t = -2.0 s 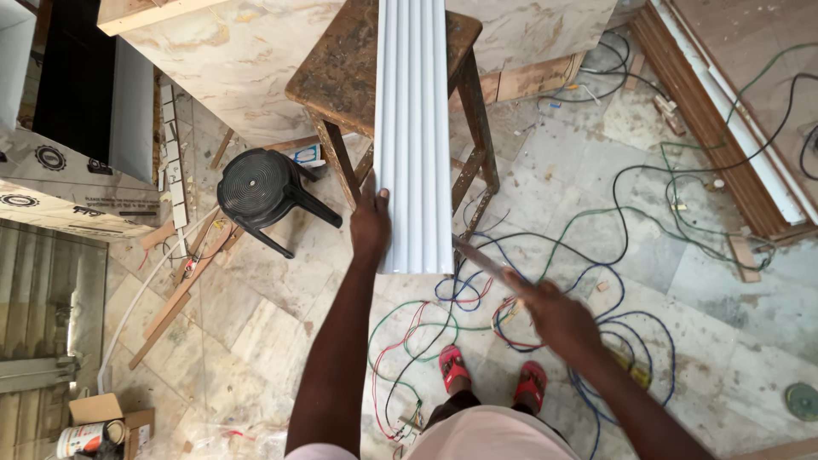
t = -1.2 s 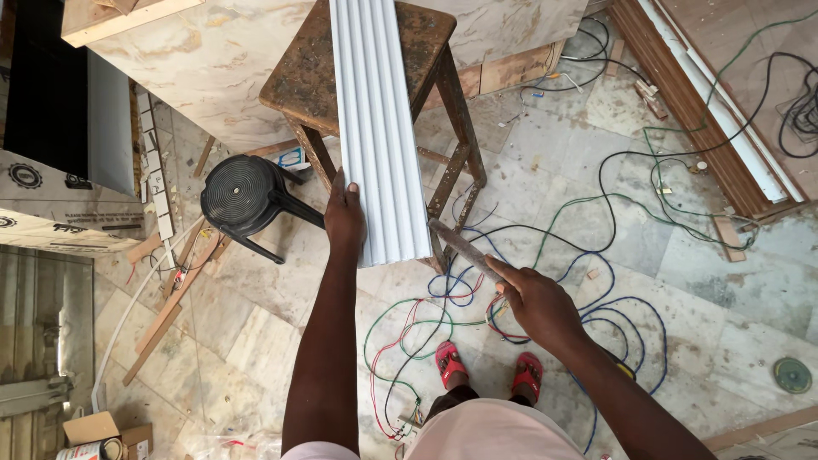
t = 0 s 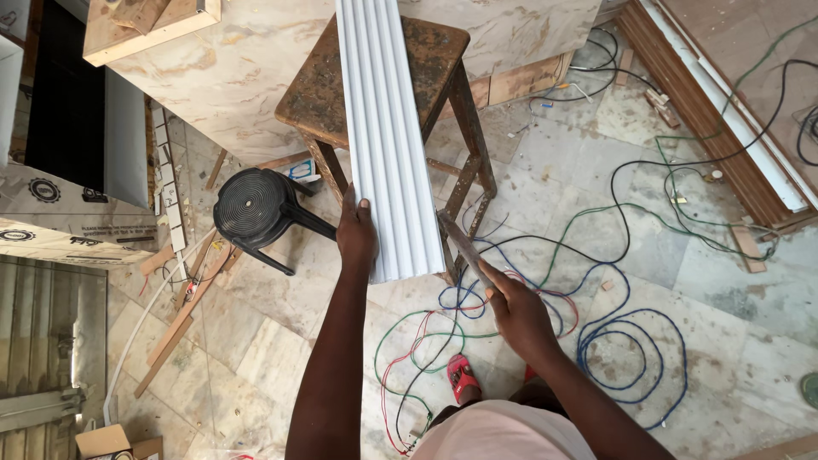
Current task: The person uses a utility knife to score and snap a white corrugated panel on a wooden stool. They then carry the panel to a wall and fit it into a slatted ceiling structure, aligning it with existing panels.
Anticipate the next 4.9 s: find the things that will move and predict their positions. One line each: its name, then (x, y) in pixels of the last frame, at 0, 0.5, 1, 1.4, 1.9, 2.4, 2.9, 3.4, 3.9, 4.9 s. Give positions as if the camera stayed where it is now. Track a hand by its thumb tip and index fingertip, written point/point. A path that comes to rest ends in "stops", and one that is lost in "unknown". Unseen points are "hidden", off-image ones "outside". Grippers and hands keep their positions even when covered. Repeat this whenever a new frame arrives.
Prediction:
white corrugated panel: (385, 125) (390, 120) (389, 120) (379, 115) (376, 113) (377, 111) (362, 113) (381, 102) stops
metal file with black and yellow handle: (498, 289) (509, 248) (497, 272) (503, 238) (508, 230) (477, 258) (529, 187) (482, 237) (469, 239) (477, 195)
left hand: (363, 203)/(351, 187) (363, 212)/(350, 197) (367, 206)/(354, 190) (365, 207)/(347, 190) (351, 196)/(329, 188) (363, 187)/(338, 170) (353, 194)/(326, 173) (368, 164)/(356, 139) (391, 124)/(379, 104) (390, 125)/(381, 102)
right hand: (490, 295)/(483, 264) (497, 247)/(490, 219) (492, 279)/(485, 246) (491, 235)/(480, 211) (493, 228)/(487, 202) (472, 261)/(465, 231) (512, 182)/(511, 163) (471, 236)/(470, 208) (464, 239)/(460, 212) (466, 194)/(465, 171)

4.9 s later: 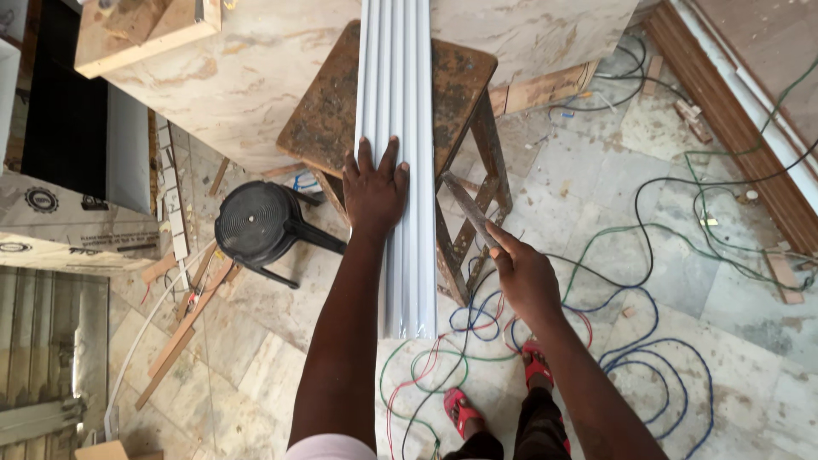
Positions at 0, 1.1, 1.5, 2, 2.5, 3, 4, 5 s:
white corrugated panel: (395, 134) (397, 148) (399, 147) (397, 147) (414, 157) stops
metal file with black and yellow handle: (505, 253) (484, 289) (515, 296) (494, 265) (527, 291) (511, 236) (471, 330) (513, 208)
left hand: (404, 166)/(394, 139) (402, 159)/(393, 132) (402, 159)/(394, 131) (400, 156)/(392, 130) (413, 183)/(406, 153) (419, 183)/(412, 159) (418, 174)/(417, 146) (430, 173)/(416, 142)
right hand: (493, 253)/(491, 224) (476, 299)/(471, 259) (509, 307)/(501, 271) (482, 270)/(476, 236) (521, 294)/(518, 262) (500, 236)/(499, 205) (470, 346)/(466, 302) (503, 203)/(504, 174)

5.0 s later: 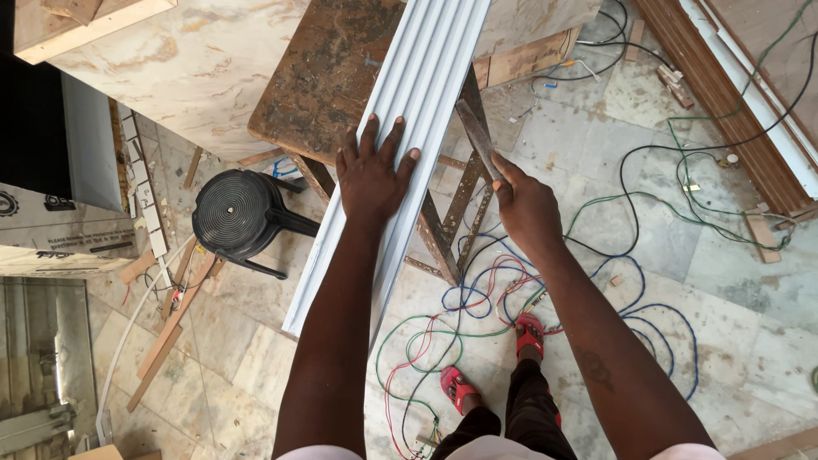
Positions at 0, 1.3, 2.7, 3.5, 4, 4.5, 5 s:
white corrugated panel: (401, 143) (394, 154) (392, 137) (386, 150) (380, 161) (383, 154) (380, 168)
metal file with black and yellow handle: (505, 187) (490, 228) (504, 157) (488, 176) (459, 329) (500, 176) (477, 201)
left hand: (415, 153)/(399, 121) (407, 148)/(398, 118) (409, 141)/(407, 107) stops
right hand: (494, 182)/(493, 150) (480, 227)/(480, 194) (497, 154)/(496, 122) (477, 176)/(482, 139) (452, 331)/(448, 290) (490, 171)/(492, 139) (465, 202)/(470, 163)

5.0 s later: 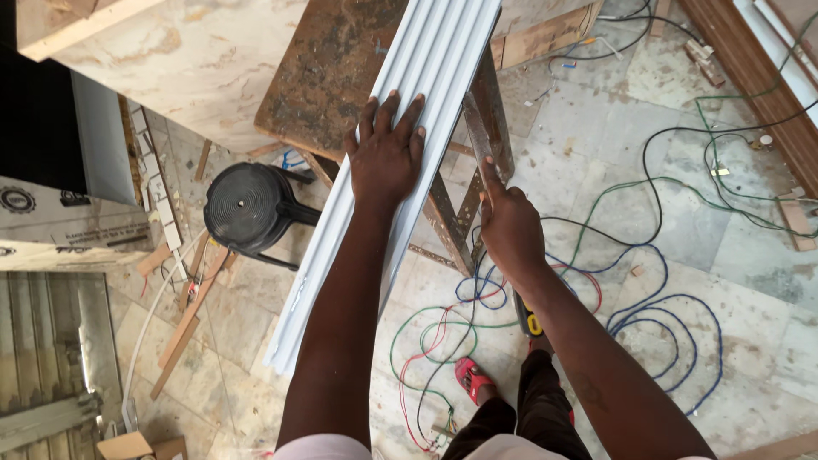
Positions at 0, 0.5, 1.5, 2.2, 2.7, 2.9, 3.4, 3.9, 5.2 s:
white corrugated panel: (392, 164) (385, 169) (388, 166) (406, 134) (417, 106) (415, 103) (405, 132) (400, 144) (394, 145)
metal file with black and yellow handle: (496, 198) (485, 376) (479, 280) (589, 206) (571, 86) (563, 86) (530, 130) (505, 295) (533, 235)
left hand: (420, 133)/(419, 99) (418, 127)/(417, 95) (417, 130)/(416, 98) (412, 133)/(405, 122) (459, 65)/(457, 32) (459, 66)/(457, 32) (460, 65)/(459, 34) (454, 64)/(457, 35) (442, 66)/(445, 36)
right hand: (483, 199)/(489, 157) (480, 389)/(465, 345) (472, 297)/(471, 253) (577, 200)/(575, 164) (555, 79)/(554, 47) (547, 81)/(547, 50) (519, 135)/(523, 88) (497, 311)/(485, 266) (522, 245)/(518, 201)

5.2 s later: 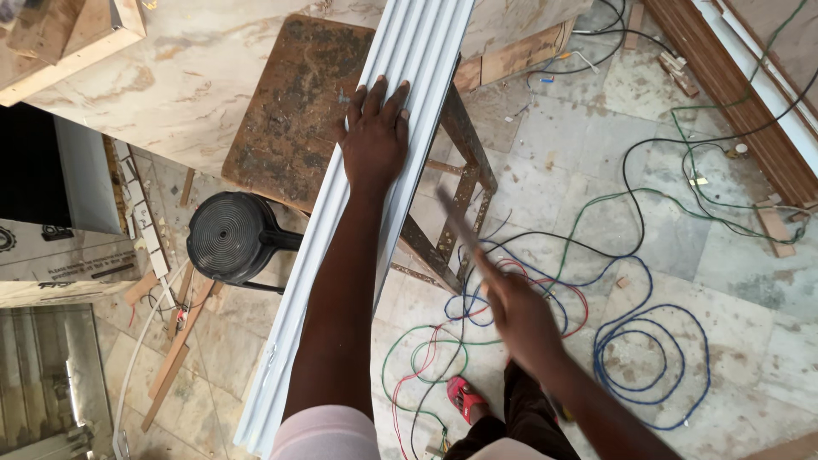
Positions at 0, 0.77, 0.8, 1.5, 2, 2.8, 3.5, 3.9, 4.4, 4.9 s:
white corrugated panel: (359, 194) (357, 206) (357, 206) (358, 213) (359, 210) (373, 192) (356, 213) (361, 202) (360, 200) (375, 188)
metal file with black and yellow handle: (498, 284) (485, 255) (484, 255) (455, 353) (547, 287) (536, 153) (492, 216) (480, 245) (500, 255) (548, 162)
left hand: (403, 117)/(404, 87) (403, 116)/(404, 87) (403, 116)/(404, 87) (401, 114)/(401, 86) (391, 172)/(395, 141) (436, 135)/(424, 93) (428, 133)/(423, 97) (423, 135)/(425, 103) (409, 127)/(405, 96) (435, 140)/(424, 100)
right hand: (489, 293)/(482, 250) (471, 255)/(467, 218) (471, 256)/(467, 220) (446, 367)/(441, 318) (529, 289)/(540, 245) (517, 146)/(519, 111) (474, 224)/(481, 170) (461, 245)/(480, 194) (489, 240)/(493, 247) (537, 119)/(529, 132)

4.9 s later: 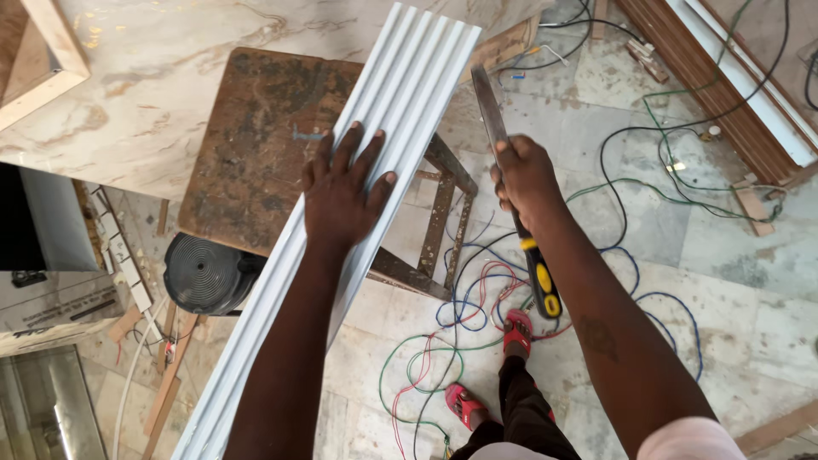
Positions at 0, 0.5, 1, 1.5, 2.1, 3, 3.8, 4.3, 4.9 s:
white corrugated panel: (335, 230) (340, 222) (320, 256) (323, 255) (320, 263) (325, 245) (333, 222) (328, 226) (327, 226)
metal file with black and yellow handle: (513, 185) (509, 165) (464, 253) (486, 249) (464, 251) (529, 238) (501, 169) (481, 167) (475, 169)
left hand: (392, 175)/(378, 134) (395, 181)/(380, 133) (392, 174)/(376, 132) (384, 170)/(377, 134) (382, 169)/(376, 133) (370, 192)/(357, 173) (402, 142)/(397, 102) (401, 140)/(396, 103) (397, 133)/(393, 100)
right hand: (497, 143)/(491, 155) (492, 119)/(490, 133) (449, 225)/(447, 231) (469, 214)/(469, 226) (451, 215)/(448, 225) (511, 197)/(507, 208) (480, 124)/(477, 133) (463, 118)/(466, 131) (457, 116)/(456, 131)

